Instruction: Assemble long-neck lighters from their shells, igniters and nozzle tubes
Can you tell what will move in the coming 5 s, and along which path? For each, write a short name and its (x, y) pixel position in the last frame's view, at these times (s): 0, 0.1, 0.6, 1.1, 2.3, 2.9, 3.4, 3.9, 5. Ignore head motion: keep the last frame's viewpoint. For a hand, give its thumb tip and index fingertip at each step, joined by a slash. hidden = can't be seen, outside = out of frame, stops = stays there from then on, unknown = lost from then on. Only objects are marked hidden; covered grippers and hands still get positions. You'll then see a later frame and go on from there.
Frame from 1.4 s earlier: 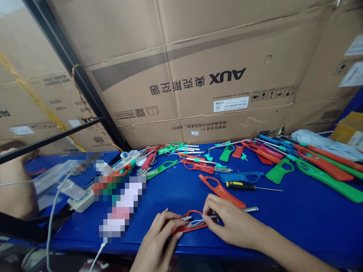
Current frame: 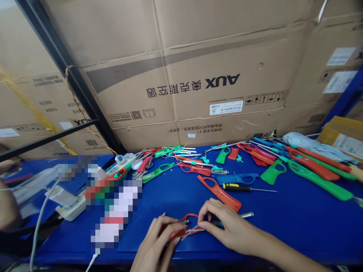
metal nozzle tube with green collar: (227, 221) (226, 220) (229, 215) (227, 213) (226, 212) (227, 212) (216, 216) (214, 216) (225, 218)
left hand: (178, 239)/(187, 228) (177, 240)/(188, 229) (172, 241)/(189, 229) (163, 245)/(191, 227) (166, 251)/(192, 228) (170, 248)/(191, 228) (171, 250)/(191, 228) (176, 242)/(189, 228) (175, 242)/(191, 229)
right hand: (201, 223)/(201, 225) (200, 227)/(199, 229) (208, 218)/(201, 218) (202, 226)/(195, 229) (206, 227)/(202, 224) (208, 224)/(208, 223) (206, 225)/(205, 222) (206, 228)/(204, 224) (214, 226)/(200, 223)

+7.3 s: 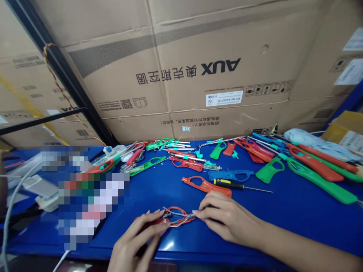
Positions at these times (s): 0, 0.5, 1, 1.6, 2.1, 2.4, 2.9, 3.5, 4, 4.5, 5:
open red lighter shell with igniter: (168, 219) (169, 219) (172, 211) (179, 209) (177, 209) (177, 210) (178, 213) (177, 212) (177, 209) (177, 206) (174, 206)
metal nozzle tube with green collar: (213, 215) (216, 211) (208, 206) (226, 206) (225, 207) (225, 207) (226, 210) (226, 205) (226, 203) (220, 204) (219, 200)
left hand: (162, 235)/(169, 225) (163, 233)/(169, 226) (167, 218)/(175, 217) (182, 210)/(185, 211) (181, 208)/(181, 210) (177, 213)/(182, 210) (177, 218)/(188, 217) (177, 219)/(187, 214) (174, 220)/(190, 213) (170, 216)/(182, 209) (167, 215)/(178, 208)
right hand: (203, 219)/(196, 219) (196, 233)/(198, 230) (194, 215)/(186, 207) (193, 208)/(191, 209) (195, 215)/(190, 216) (194, 217)/(189, 216) (193, 213)/(191, 215) (190, 205)/(192, 206) (194, 211)/(194, 209) (199, 197)/(196, 194) (200, 205)/(197, 207)

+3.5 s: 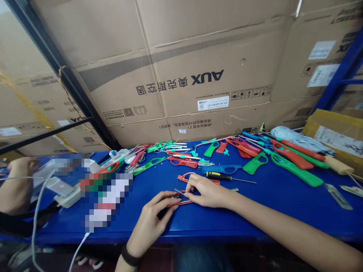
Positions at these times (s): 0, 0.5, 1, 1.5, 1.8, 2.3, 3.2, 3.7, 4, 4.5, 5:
open red lighter shell with igniter: (175, 201) (175, 199) (175, 197) (172, 196) (172, 196) (172, 195) (173, 196) (173, 196) (179, 193) (185, 194) (186, 194)
metal nozzle tube with green collar: (216, 193) (215, 191) (209, 192) (209, 190) (207, 190) (206, 191) (205, 192) (205, 192) (209, 194) (229, 211) (229, 205)
left hand: (175, 206)/(184, 201) (173, 207)/(186, 201) (169, 204)/(179, 198) (166, 203)/(176, 198) (172, 204)/(176, 194) (174, 197)/(175, 201) (172, 197)/(171, 200) (172, 197)/(171, 192) (180, 192)/(177, 191) (188, 199)/(185, 193) (187, 197)/(186, 193)
right hand: (186, 195)/(188, 195) (189, 200)/(189, 198) (193, 187)/(190, 185) (194, 195)/(192, 197) (195, 194)/(193, 198) (195, 193)/(193, 198) (194, 194)/(192, 198) (194, 195)/(192, 198) (192, 194)/(196, 194) (194, 201)/(196, 199) (201, 205)/(196, 200)

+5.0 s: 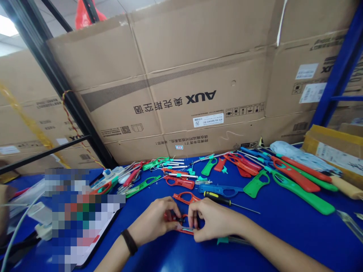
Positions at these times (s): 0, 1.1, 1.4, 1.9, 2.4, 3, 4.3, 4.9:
clear lighter gas tank: hidden hidden hidden (156, 186) (173, 209) (169, 212) stops
left hand: (182, 228)/(181, 222) (145, 170)/(142, 169) (139, 172)/(139, 177) (156, 180)/(156, 186) (171, 213)/(173, 209) (170, 211)/(173, 216) stops
right hand: (197, 240)/(191, 232) (195, 232)/(186, 228) (189, 233)/(184, 230) (188, 229)/(182, 226) (185, 223)/(184, 221) (183, 217)/(182, 218) stops

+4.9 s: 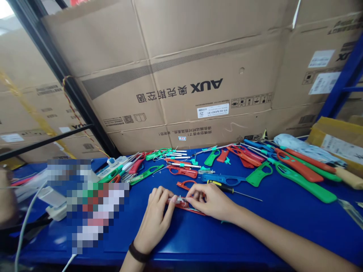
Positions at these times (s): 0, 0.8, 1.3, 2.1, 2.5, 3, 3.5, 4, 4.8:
metal nozzle tube with green collar: (231, 221) (231, 221) (231, 221) (231, 221) (231, 221) (231, 221) (231, 221) (231, 221) (234, 209)
left hand: (175, 198)/(176, 203) (177, 200)/(179, 204) (178, 200)/(179, 205) (179, 202)/(180, 206) (177, 204)/(179, 206) (176, 203)/(179, 199) (172, 201)/(178, 193) (171, 203)/(178, 200) (168, 206)/(180, 201)
right hand: (189, 201)/(188, 202) (187, 201)/(187, 204) (188, 199)/(187, 202) (188, 201)/(188, 204) (188, 202)/(187, 205) (191, 193)/(190, 196) (192, 197)/(189, 200) (191, 201)/(188, 203) (191, 204)/(189, 205)

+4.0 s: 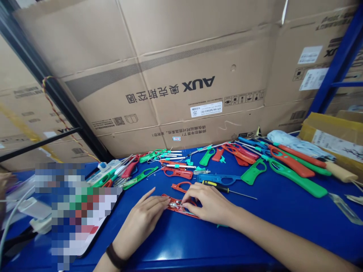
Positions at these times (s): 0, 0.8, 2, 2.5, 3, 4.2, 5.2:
open red lighter shell with igniter: (178, 206) (177, 206) (177, 206) (178, 204) (177, 209) (173, 215) (172, 215)
metal nozzle tube with green collar: (226, 223) (229, 211) (226, 207) (222, 219) hidden (217, 221) (213, 219)
clear lighter gas tank: (169, 203) (168, 205) (168, 207) (170, 203) (168, 208) (161, 214) (159, 215)
left hand: (166, 207)/(173, 204) (162, 211)/(174, 204) (160, 218)/(177, 207) (164, 220)/(177, 206) (155, 230)/(174, 211) (169, 241)/(176, 213) (179, 243)/(184, 217)
right hand: (186, 204)/(183, 206) (186, 207)/(184, 208) (186, 206)/(184, 209) (186, 208)/(184, 209) (184, 214)/(185, 215) (189, 226)/(188, 221) (194, 221)/(187, 225)

